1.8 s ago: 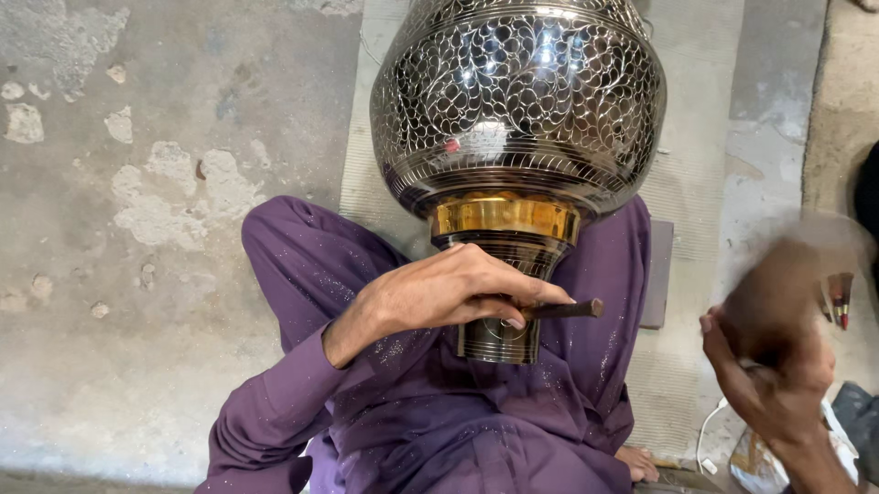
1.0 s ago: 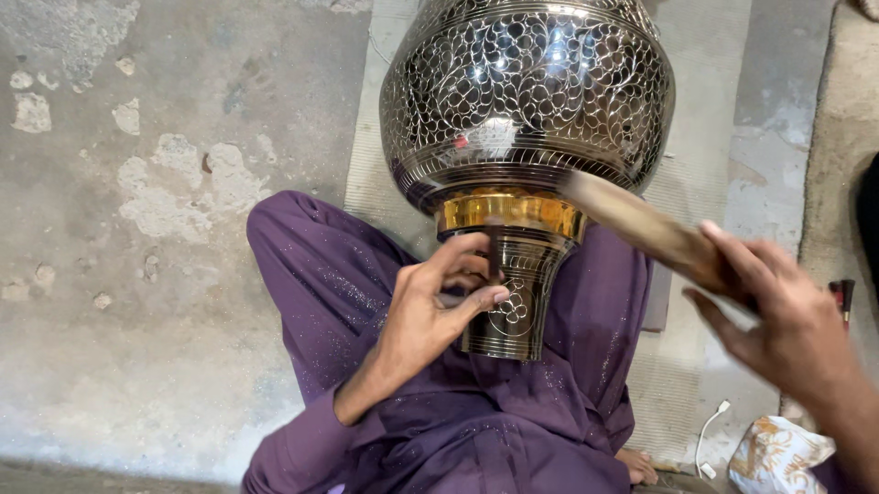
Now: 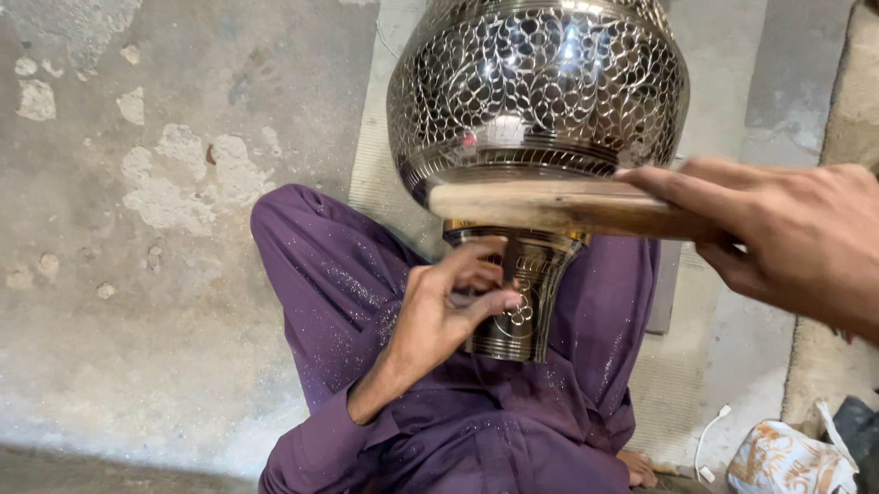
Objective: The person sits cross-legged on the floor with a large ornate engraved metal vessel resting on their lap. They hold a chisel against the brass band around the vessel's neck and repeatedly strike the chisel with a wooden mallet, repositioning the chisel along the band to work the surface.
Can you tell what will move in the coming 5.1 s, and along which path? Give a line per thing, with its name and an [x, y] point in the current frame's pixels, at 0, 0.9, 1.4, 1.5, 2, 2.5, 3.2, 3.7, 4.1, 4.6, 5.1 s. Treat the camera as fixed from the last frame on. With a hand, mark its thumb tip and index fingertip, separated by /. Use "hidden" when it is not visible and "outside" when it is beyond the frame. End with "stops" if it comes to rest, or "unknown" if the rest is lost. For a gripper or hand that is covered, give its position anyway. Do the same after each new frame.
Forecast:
dark metal chisel: [510, 263] [568, 311] [476, 256] [472, 257] [475, 260] [463, 261] [530, 283] [565, 314] [569, 322] [489, 258] [469, 262]
wooden mallet stick: [584, 210] [813, 301] [715, 198] [661, 184] [545, 186] [549, 178] [593, 180] [643, 308] [788, 341] [661, 237] [549, 95]
left hand: [513, 298]/[504, 241] [529, 332]/[564, 297] [495, 293]/[477, 241] [494, 293]/[474, 244] [494, 291]/[473, 244] [489, 295]/[463, 250] [522, 309]/[537, 258] [526, 330]/[572, 294] [524, 332]/[569, 304] [500, 299]/[489, 247] [493, 298]/[467, 248]
right hand: [681, 223]/[650, 152] [713, 301]/[736, 269] [722, 264]/[745, 203] [706, 249]/[705, 173] [652, 169]/[603, 119] [640, 168]/[578, 135] [681, 227]/[672, 166] [680, 326]/[698, 300] [691, 324]/[705, 307] [696, 287]/[709, 243] [641, 197]/[595, 122]

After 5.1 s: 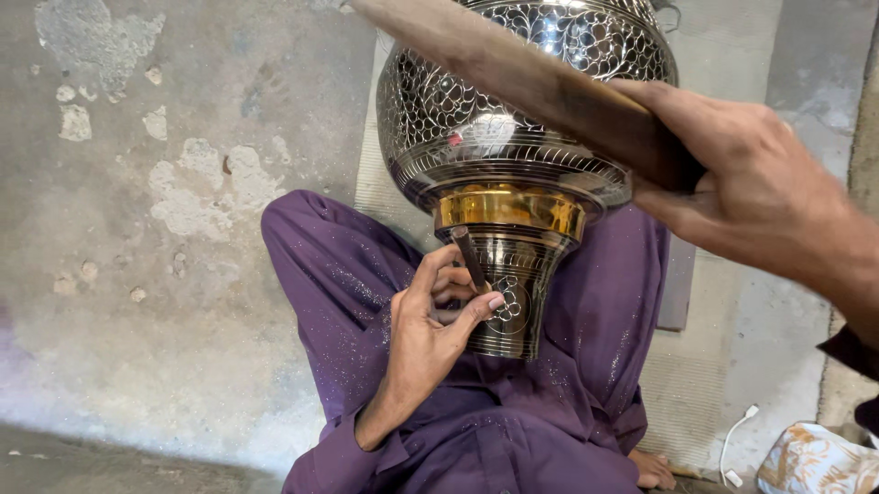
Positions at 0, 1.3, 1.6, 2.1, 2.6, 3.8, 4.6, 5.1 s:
dark metal chisel: [471, 261] [544, 295] [550, 323] [463, 276] [458, 282] [568, 318] [547, 292] [478, 269]
wooden mallet stick: [543, 89] [636, 258] [670, 314] [634, 220] [501, 153] [640, 259] [781, 258] [592, 214]
left hand: [496, 296]/[469, 247] [519, 326]/[544, 275] [529, 341]/[563, 304] [488, 307]/[463, 262] [490, 305]/[459, 269] [525, 334]/[568, 302] [517, 321]/[542, 274] [500, 301]/[472, 253]
right hand: [643, 189]/[591, 114] [688, 292]/[697, 249] [710, 313]/[723, 284] [695, 277]/[690, 210] [602, 161]/[543, 121] [665, 307]/[691, 270] [681, 311]/[699, 280] [684, 260]/[656, 200]

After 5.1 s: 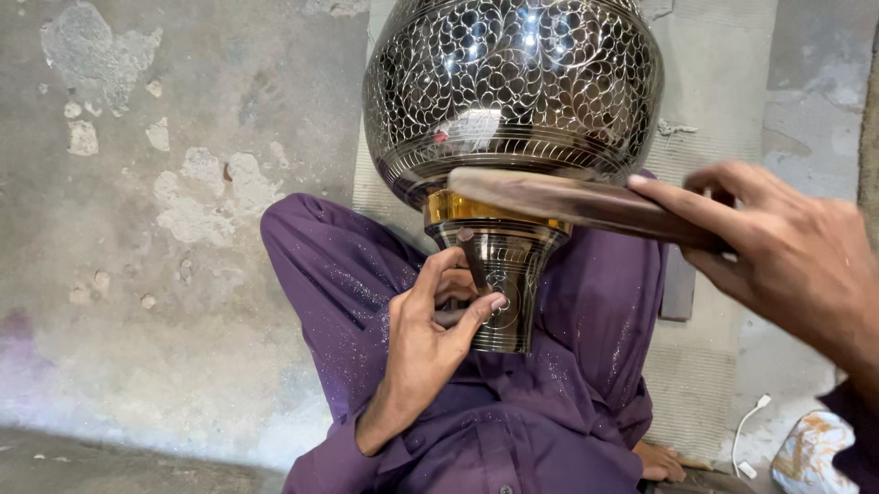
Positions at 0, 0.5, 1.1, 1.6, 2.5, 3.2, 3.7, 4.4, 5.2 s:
dark metal chisel: [475, 265] [468, 270] [486, 270] [511, 270] [561, 304] [563, 346] [555, 285] [558, 297] [509, 268]
wooden mallet stick: [591, 206] [495, 152] [554, 209] [662, 156] [657, 297] [683, 371] [613, 276] [643, 284] [648, 182]
left hand: [498, 296]/[469, 250] [496, 301]/[463, 255] [499, 304]/[476, 254] [508, 313]/[504, 255] [522, 331]/[560, 283] [514, 353]/[567, 326] [523, 316]/[555, 269] [522, 321]/[556, 276] [502, 307]/[502, 254]
right hand: [687, 249]/[655, 189] [642, 206]/[585, 144] [655, 229]/[612, 165] [679, 268]/[694, 192] [679, 325]/[696, 290] [671, 355]/[694, 338] [634, 329]/[649, 295] [657, 318]/[676, 290] [661, 263]/[667, 213]

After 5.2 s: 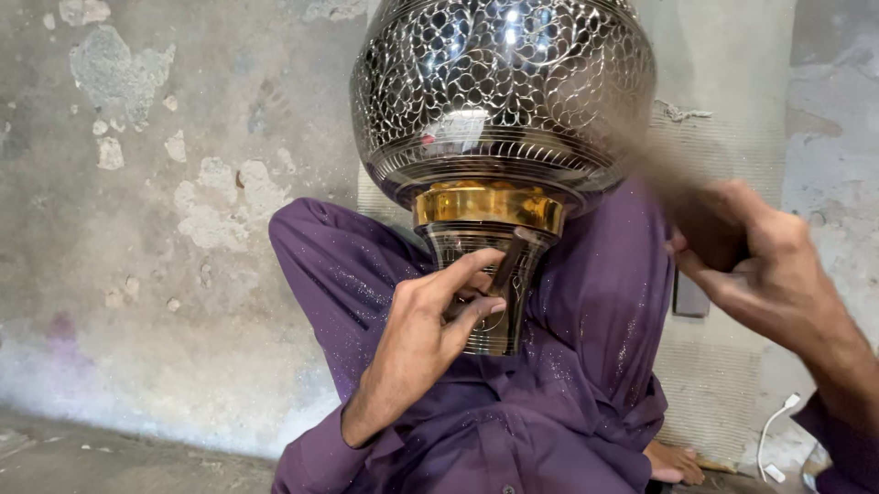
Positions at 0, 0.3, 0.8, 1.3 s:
dark metal chisel: [508, 266] [464, 263] [451, 280] [467, 279]
wooden mallet stick: [659, 172] [584, 184] [489, 142] [495, 146]
left hand: [502, 306]/[501, 253] [488, 296]/[465, 249] [483, 300]/[447, 264] [491, 303]/[462, 261]
right hand: [674, 257]/[680, 204] [680, 239]/[655, 172] [642, 196]/[575, 137] [631, 203]/[579, 147]

